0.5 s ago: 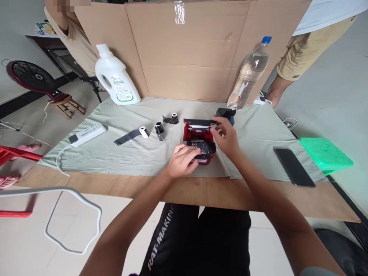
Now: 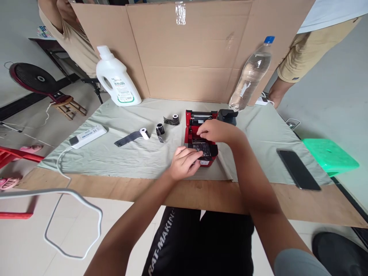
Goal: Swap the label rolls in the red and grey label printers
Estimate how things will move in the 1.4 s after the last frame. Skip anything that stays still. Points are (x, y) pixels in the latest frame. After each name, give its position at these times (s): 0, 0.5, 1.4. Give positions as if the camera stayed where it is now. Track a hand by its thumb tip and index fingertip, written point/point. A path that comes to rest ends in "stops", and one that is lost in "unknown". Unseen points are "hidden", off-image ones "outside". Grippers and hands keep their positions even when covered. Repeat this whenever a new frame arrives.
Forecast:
left hand: (196, 159)/(204, 153) (187, 156)/(190, 145) (170, 135)/(163, 127)

